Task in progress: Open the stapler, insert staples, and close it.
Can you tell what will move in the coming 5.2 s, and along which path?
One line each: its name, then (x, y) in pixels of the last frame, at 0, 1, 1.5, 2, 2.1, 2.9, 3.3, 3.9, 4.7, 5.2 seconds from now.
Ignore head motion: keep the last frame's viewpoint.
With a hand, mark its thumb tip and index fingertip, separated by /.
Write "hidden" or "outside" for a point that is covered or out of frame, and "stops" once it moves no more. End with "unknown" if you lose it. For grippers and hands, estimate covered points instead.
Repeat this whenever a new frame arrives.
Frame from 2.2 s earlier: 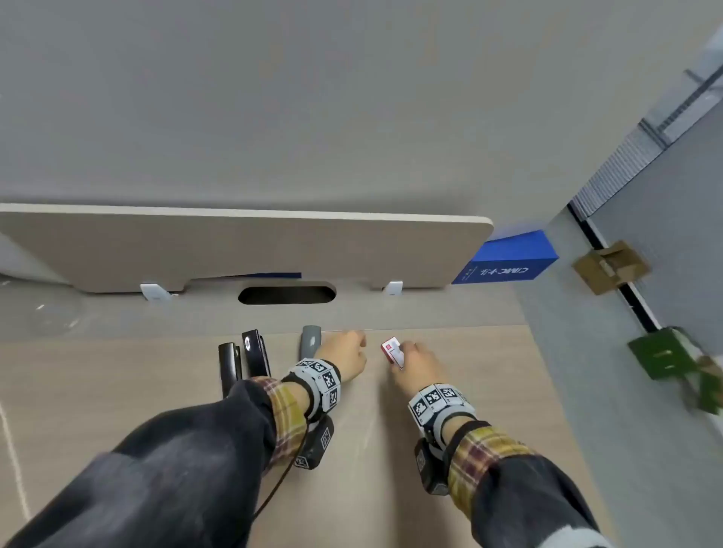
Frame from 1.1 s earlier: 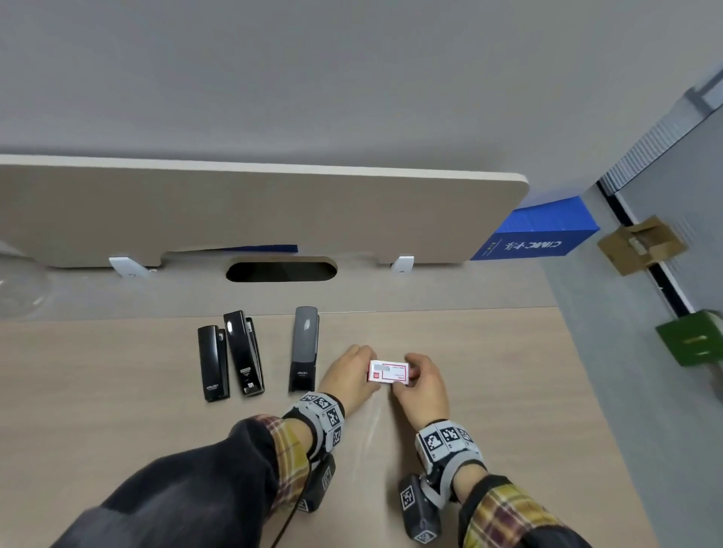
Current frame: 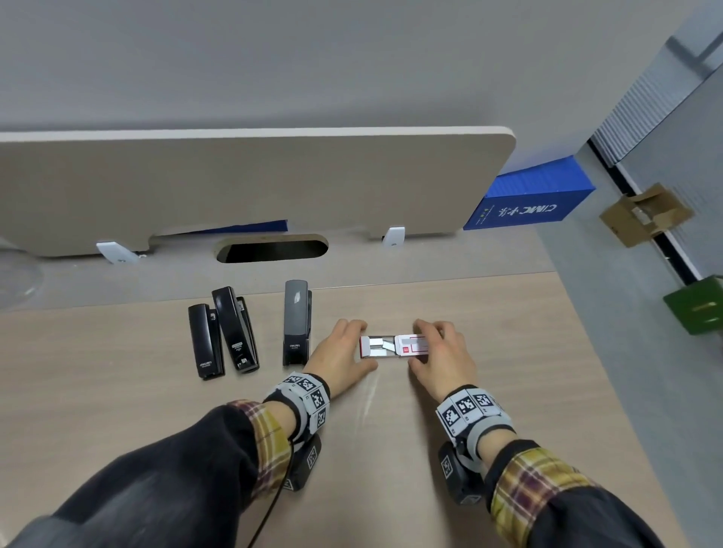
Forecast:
gray stapler: (296, 323) (315, 366) (307, 383) (269, 395) (267, 395) (271, 394) (289, 398) (251, 390) stops
left hand: (375, 361)/(366, 328) (307, 376)/(311, 353) (300, 398)/(303, 374) (209, 410)/(213, 389) (198, 414)/(204, 395) (201, 412)/(208, 391) (294, 372)/(290, 357) (367, 352)/(380, 337) (353, 353)/(359, 341) (350, 350)/(358, 346)
right hand: (414, 359)/(416, 327) (317, 382)/(314, 358) (324, 395)/(332, 392) (332, 398)/(336, 394) (332, 397)/(336, 393) (333, 397)/(337, 393) (339, 402)/(348, 391) (388, 349)/(386, 342) (385, 343)/(383, 340) (375, 342)/(375, 340)

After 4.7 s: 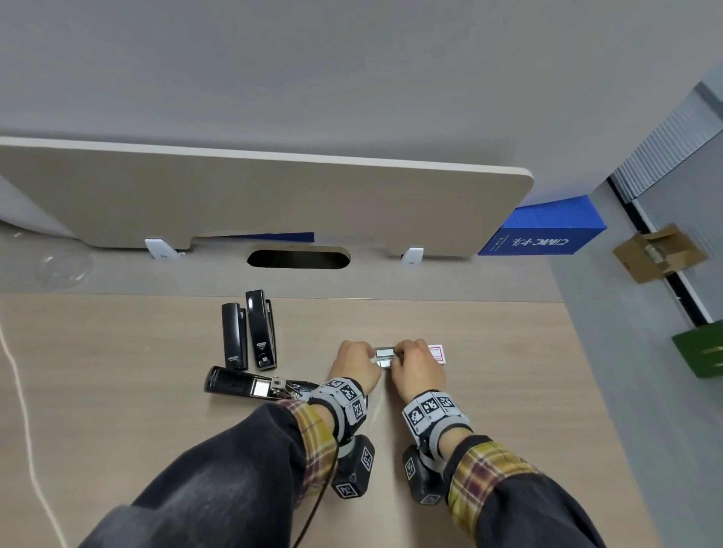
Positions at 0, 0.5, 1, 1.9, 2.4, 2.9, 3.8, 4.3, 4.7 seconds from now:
small red and white staple box: (409, 355) (412, 353) (420, 371) stops
silver strip of staples: hidden hidden hidden hidden (373, 358) (344, 385) (344, 382) (346, 381) (343, 376)
left hand: (368, 362)/(373, 351) (365, 358)/(372, 355) (361, 363)/(370, 354) (365, 363)/(370, 353) (373, 371)/(373, 357) (344, 384)/(349, 393) (342, 371)/(355, 387) (348, 379)/(355, 385) (348, 374)/(353, 377)
right hand: (398, 356)/(396, 352) (388, 353)/(388, 352) (384, 349)/(384, 346) (389, 349)/(382, 339) (373, 359)/(374, 351) (345, 392)/(344, 379) (343, 396)/(341, 382) (343, 393)/(340, 380) (342, 381)/(343, 379)

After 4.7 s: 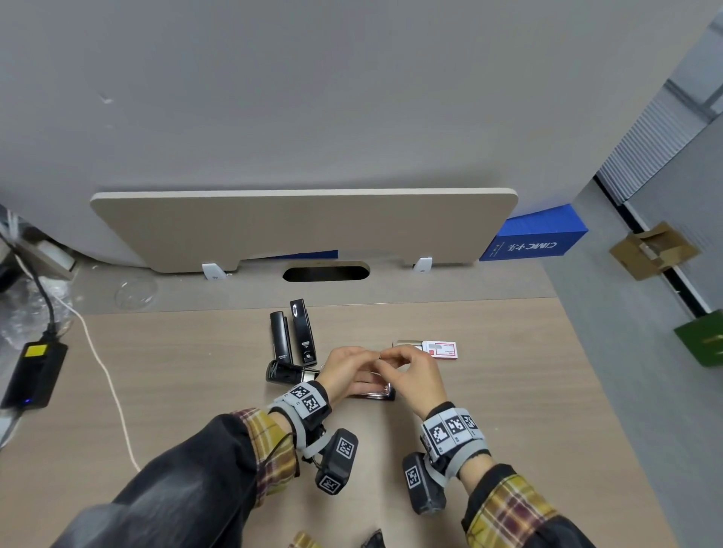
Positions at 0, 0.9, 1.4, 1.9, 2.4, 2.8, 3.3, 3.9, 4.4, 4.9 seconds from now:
gray stapler: (312, 376) (312, 376) (312, 376) (312, 376) (312, 376) (312, 376) (328, 379) (330, 379) (321, 377) (321, 377)
silver strip of staples: (378, 359) (385, 360) (389, 355) (375, 358) (388, 357) (388, 368) (372, 386) (371, 386) (367, 381) (378, 382)
left hand: (382, 357)/(385, 361) (385, 356)/(387, 359) (385, 358)/(386, 359) (370, 362)/(376, 363) (389, 350)/(388, 363) (384, 364)/(378, 372) (360, 399)/(370, 403) (359, 397)/(367, 402) (369, 406)/(377, 380) (373, 387)/(378, 376)
right hand: (378, 363)/(378, 361) (383, 365)/(383, 366) (391, 358)/(391, 362) (406, 353)/(403, 356) (393, 355)/(390, 354) (390, 375)/(383, 368) (384, 388)/(383, 386) (380, 389)/(377, 384) (380, 385)/(371, 380) (378, 391)/(373, 384)

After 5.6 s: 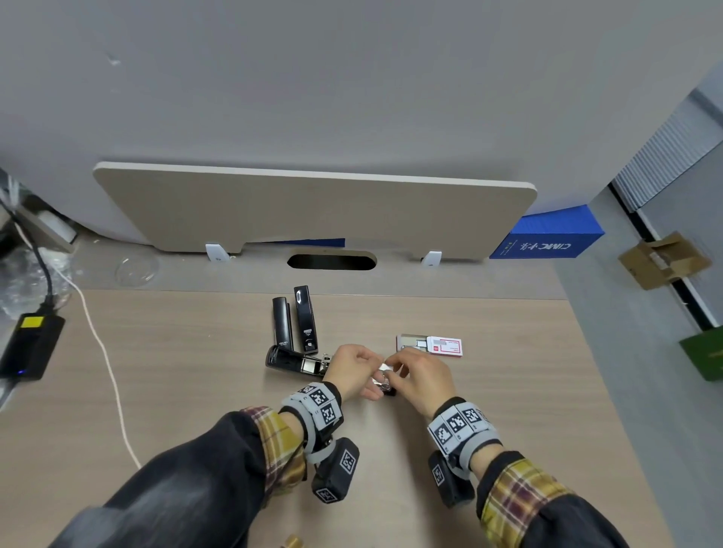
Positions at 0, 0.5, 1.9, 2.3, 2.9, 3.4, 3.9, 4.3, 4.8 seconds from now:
gray stapler: (321, 366) (341, 376) (330, 370) (335, 372) (308, 364) (345, 375) (386, 379) (389, 382) (352, 356)
silver strip of staples: (384, 368) (343, 361) (346, 374) (349, 375) hidden hidden hidden hidden hidden
left hand: (381, 357)/(380, 364) (345, 364)/(346, 361) (335, 364)/(346, 366) (334, 365)/(347, 367) (287, 359)/(295, 337) (345, 375)/(335, 363) (384, 382)/(376, 367) (384, 386)/(380, 373) (370, 357)/(348, 350)
right hand: (388, 372)/(388, 369) (370, 377)/(371, 374) (363, 390)/(353, 380) (368, 386)/(362, 382) (314, 364)/(315, 354) (363, 372)/(360, 371) (426, 388)/(421, 381) (427, 384)/(420, 383) (391, 364)/(384, 359)

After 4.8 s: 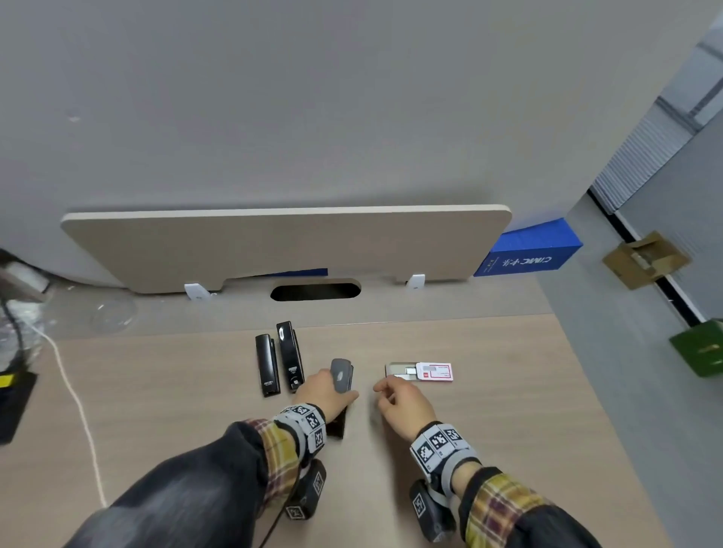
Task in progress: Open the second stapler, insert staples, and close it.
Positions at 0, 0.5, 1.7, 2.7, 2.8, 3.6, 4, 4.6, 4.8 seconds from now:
gray stapler: (340, 392) (339, 375) (337, 343) stops
glossy black stapler: (290, 356) (290, 356) (309, 385) (358, 439) (351, 439) (349, 439) (357, 438) (361, 423) (369, 428)
left hand: (358, 392)/(336, 385) (312, 336)/(312, 341) (307, 391)/(307, 378) (351, 452)/(356, 429) (317, 447)/(331, 432) (312, 425)/(327, 425) (343, 457)/(355, 437) (363, 433)/(354, 417) (390, 422)/(370, 410)
right hand: (379, 398)/(373, 393) (331, 393)/(349, 388) (368, 401)/(366, 407) (382, 451)/(381, 439) (385, 447)/(382, 437) (430, 426)/(416, 420) (378, 446)/(382, 439) (408, 425)/(412, 419) (422, 391)/(419, 389)

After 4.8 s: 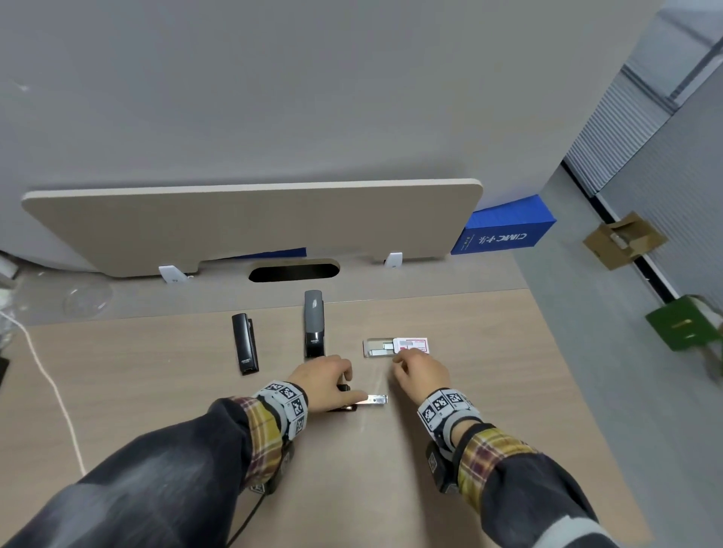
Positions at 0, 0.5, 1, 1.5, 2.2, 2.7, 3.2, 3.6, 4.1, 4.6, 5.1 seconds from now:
small red and white staple box: (396, 347) (409, 343) (416, 343) (416, 338) (415, 345) stops
silver strip of staples: hidden hidden hidden hidden (368, 345) (361, 355) (361, 358) (363, 358) (366, 361) stops
left hand: (363, 392)/(346, 382) (352, 349)/(377, 342) (351, 352)/(357, 352) (350, 353)/(359, 353) (359, 341)/(363, 337) (355, 352)/(357, 350) (359, 354)/(360, 354) (359, 354)/(360, 357) (361, 356)/(363, 361) (358, 364)/(365, 359) (365, 362)/(360, 364)
right hand: (397, 363)/(394, 361) (382, 348)/(377, 346) (378, 346)/(379, 344) (372, 345)/(376, 344) (379, 349)/(374, 339) (363, 364)/(361, 353) (367, 364)/(365, 355) (372, 361)/(365, 354) (378, 367)/(368, 358) (382, 361)/(368, 355) (384, 368)/(369, 361)

